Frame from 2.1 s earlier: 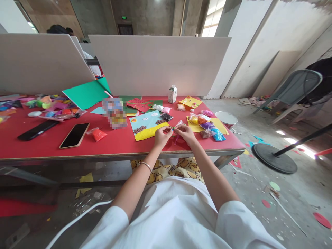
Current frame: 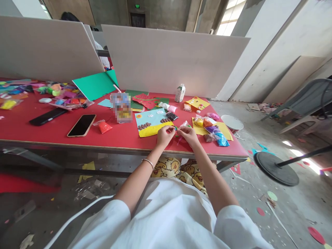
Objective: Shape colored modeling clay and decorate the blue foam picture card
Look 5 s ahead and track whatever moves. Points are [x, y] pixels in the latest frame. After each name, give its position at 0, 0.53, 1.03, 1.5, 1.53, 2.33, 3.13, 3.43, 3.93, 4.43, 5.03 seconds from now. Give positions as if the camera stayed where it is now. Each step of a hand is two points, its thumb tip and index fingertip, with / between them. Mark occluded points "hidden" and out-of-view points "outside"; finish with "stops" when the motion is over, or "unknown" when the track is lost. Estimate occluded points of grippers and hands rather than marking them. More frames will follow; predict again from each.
small green clay piece: [175, 128] [174, 127] [170, 124] [170, 124] [170, 124] [170, 124] [170, 125] [170, 124] [172, 124] [169, 122] [169, 122]
pink clay sculpting tool: [179, 140] [179, 140] [179, 140] [188, 143] [188, 143] [182, 141] [178, 128] [178, 125] [179, 126] [184, 119] [181, 126]
left hand: [175, 129]/[176, 129] [173, 128]/[174, 128] [172, 126]/[170, 124] [171, 125]/[169, 124] [171, 125]/[169, 124] [171, 124]/[169, 124] [172, 125]/[169, 124] [172, 125]/[170, 124] [172, 125]/[171, 124] [171, 123]/[169, 122] [170, 123]/[169, 122]

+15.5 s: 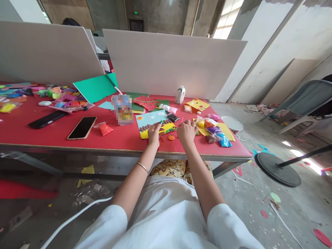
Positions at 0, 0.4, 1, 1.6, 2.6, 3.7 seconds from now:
small green clay piece: [161, 122] [163, 122] [146, 128] [143, 134] [146, 136] hidden
left hand: [162, 122]/[161, 123] [161, 122]/[161, 123] [142, 127]/[145, 125] [138, 136]/[142, 135] [140, 138]/[145, 137] [144, 135]/[148, 133]
right hand: [179, 125]/[177, 126] [169, 122]/[167, 121] [151, 129]/[152, 129] [148, 133]/[146, 134] [156, 134]/[149, 135] [180, 135]/[178, 134]

